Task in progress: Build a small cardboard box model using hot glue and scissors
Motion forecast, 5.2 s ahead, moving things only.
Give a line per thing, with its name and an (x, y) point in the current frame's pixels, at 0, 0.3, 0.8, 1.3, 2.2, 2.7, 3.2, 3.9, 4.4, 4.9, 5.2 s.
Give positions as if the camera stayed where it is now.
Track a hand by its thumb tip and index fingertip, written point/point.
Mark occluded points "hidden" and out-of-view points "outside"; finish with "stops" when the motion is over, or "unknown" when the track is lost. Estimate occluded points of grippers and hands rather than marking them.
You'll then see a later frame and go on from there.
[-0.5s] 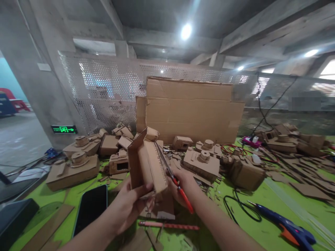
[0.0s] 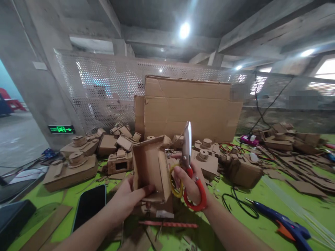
small open cardboard box: (151, 169) (160, 181) (153, 172) (152, 170) (145, 189) (151, 191) (133, 195) (135, 212) (152, 166) (155, 170) (154, 187)
red and yellow handled scissors: (187, 168) (193, 167) (190, 166) (178, 176) (169, 184) (170, 184) (175, 179) (180, 184) (191, 168) (192, 166) (193, 168)
left hand: (158, 185)/(153, 178) (164, 195)/(161, 186) (157, 193)/(157, 181) (158, 188)/(154, 176) (132, 162)/(143, 161) (136, 165)/(148, 166) (135, 161)/(143, 158) (150, 182)/(156, 177) (122, 161)/(147, 157) (133, 167)/(147, 159) (142, 171)/(155, 174)
right hand: (174, 167)/(173, 161) (176, 161)/(178, 166) (175, 164)/(176, 166) (166, 173)/(165, 167) (170, 177)/(159, 176) (169, 183)/(164, 186) (163, 176)/(165, 179) (164, 191)/(160, 168) (180, 160)/(181, 149) (181, 162)/(180, 150) (180, 166)/(177, 151)

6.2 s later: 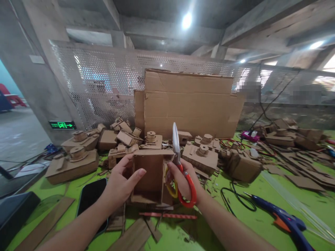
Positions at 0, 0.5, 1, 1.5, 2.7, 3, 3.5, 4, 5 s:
small open cardboard box: (150, 176) (154, 180) (154, 187) (141, 164) (130, 147) (134, 151) (133, 152) (134, 151) (138, 154)
red and yellow handled scissors: (180, 168) (182, 167) (181, 170) (179, 168) (174, 171) (174, 170) (174, 171) (173, 174) (174, 175)
left hand: (148, 168)/(142, 157) (144, 168)/(149, 165) (143, 169)/(165, 173) (133, 155)/(152, 161) (130, 152)/(127, 143) (134, 155)/(131, 146) (134, 155)/(131, 147) (134, 156)/(132, 147) (138, 158)/(138, 151)
right hand: (167, 162)/(168, 170) (175, 156)/(172, 169) (173, 156)/(172, 173) (164, 170)/(164, 166) (168, 168)/(169, 167) (166, 171)/(165, 161) (169, 169)/(169, 169) (167, 169)/(170, 169) (169, 170)/(165, 166)

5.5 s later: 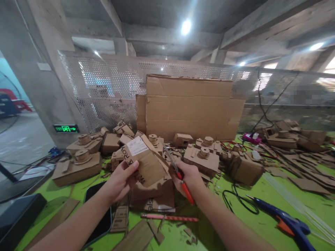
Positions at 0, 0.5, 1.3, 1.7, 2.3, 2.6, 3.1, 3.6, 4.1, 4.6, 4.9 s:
small open cardboard box: (145, 160) (158, 172) (144, 165) (129, 155) (130, 156) (133, 157) (139, 155) stops
red and yellow handled scissors: (178, 174) (181, 170) (181, 171) (176, 178) (172, 199) (171, 197) (172, 194) (174, 191) (172, 193) stops
left hand: (139, 162)/(141, 155) (157, 176)/(159, 167) (145, 175)/(152, 163) (118, 145)/(134, 145) (120, 148)/(135, 148) (127, 152)/(138, 151) (123, 146)/(128, 147) (128, 149)/(131, 152) (125, 147)/(129, 152) (128, 149)/(131, 152) (127, 149)/(131, 148)
right hand: (170, 170)/(172, 173) (165, 170)/(164, 171) (167, 168)/(166, 169) (169, 188)/(164, 190) (160, 208)/(167, 214) (157, 203)/(174, 209) (159, 199)/(175, 204) (160, 194)/(175, 202) (160, 198)/(168, 202) (159, 193)/(177, 202) (158, 195)/(172, 202)

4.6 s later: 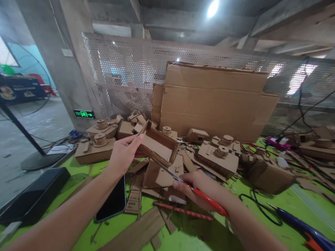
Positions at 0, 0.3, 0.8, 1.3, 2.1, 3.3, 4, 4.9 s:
small open cardboard box: (158, 144) (157, 143) (158, 144) (158, 146) (161, 149) stops
red and yellow handled scissors: (186, 185) (185, 185) (183, 185) (186, 186) (183, 186) (181, 186) (180, 185) (179, 184)
left hand: (144, 136)/(147, 139) (144, 136)/(146, 135) (144, 137)/(147, 137) (146, 139)/(148, 138) (150, 140)/(150, 138) (154, 142)/(152, 139) (151, 141)/(150, 138) (155, 143)/(155, 141)
right hand: (173, 184)/(190, 195) (172, 185)/(185, 194) (171, 186)/(181, 194) (171, 186)/(185, 196) (169, 184)/(179, 194) (169, 183)/(176, 189) (168, 187)/(172, 188) (168, 183)/(177, 185)

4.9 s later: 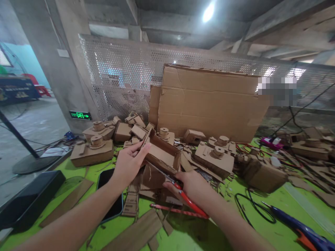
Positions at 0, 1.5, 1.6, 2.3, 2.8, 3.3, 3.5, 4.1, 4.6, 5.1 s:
small open cardboard box: (159, 151) (159, 139) (160, 139) (159, 140) (156, 138) (165, 150) (167, 150) (156, 148) (148, 142) (149, 143)
red and yellow handled scissors: (177, 185) (178, 179) (178, 180) (179, 181) (196, 166) (193, 165) (198, 164) (189, 168) (184, 170) (183, 172)
left hand: (152, 145)/(152, 143) (146, 142)/(146, 146) (147, 142)/(147, 147) (143, 140)/(145, 146) (141, 142)/(145, 145) (154, 146)/(146, 163) (155, 149)/(143, 161) (151, 145)/(149, 147) (145, 141)/(143, 140) (146, 143)/(143, 143)
right hand: (165, 185)/(175, 187) (171, 178)/(177, 180) (170, 178)/(177, 179) (175, 180)/(180, 180) (183, 160)/(183, 153) (176, 170)/(186, 145) (181, 168)/(189, 145) (176, 170)/(185, 143) (178, 165)/(176, 155) (177, 165)/(175, 162)

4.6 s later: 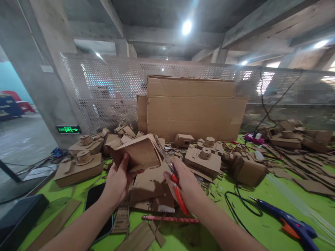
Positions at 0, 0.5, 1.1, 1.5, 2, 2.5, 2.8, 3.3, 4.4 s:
small open cardboard box: (136, 153) (137, 154) (141, 156) (143, 157) (133, 149) (141, 154) (141, 155) (140, 149) (147, 154)
red and yellow handled scissors: (173, 177) (173, 179) (175, 176) (177, 175) (180, 171) (173, 178) (176, 177) (179, 173) (180, 171)
left hand: (132, 153)/(131, 152) (134, 154)/(132, 154) (138, 157)/(134, 158) (137, 158)/(136, 158) (130, 158)/(132, 160) (145, 168)/(147, 167) (147, 168)/(147, 168) (142, 159)/(136, 160) (147, 162)/(141, 170)
right hand: (167, 173)/(165, 163) (167, 173)/(165, 170) (170, 172)/(170, 174) (170, 170)/(171, 172) (171, 166)/(172, 170) (165, 171)/(165, 169) (168, 168)/(169, 175) (170, 168)/(171, 170) (173, 166)/(173, 168)

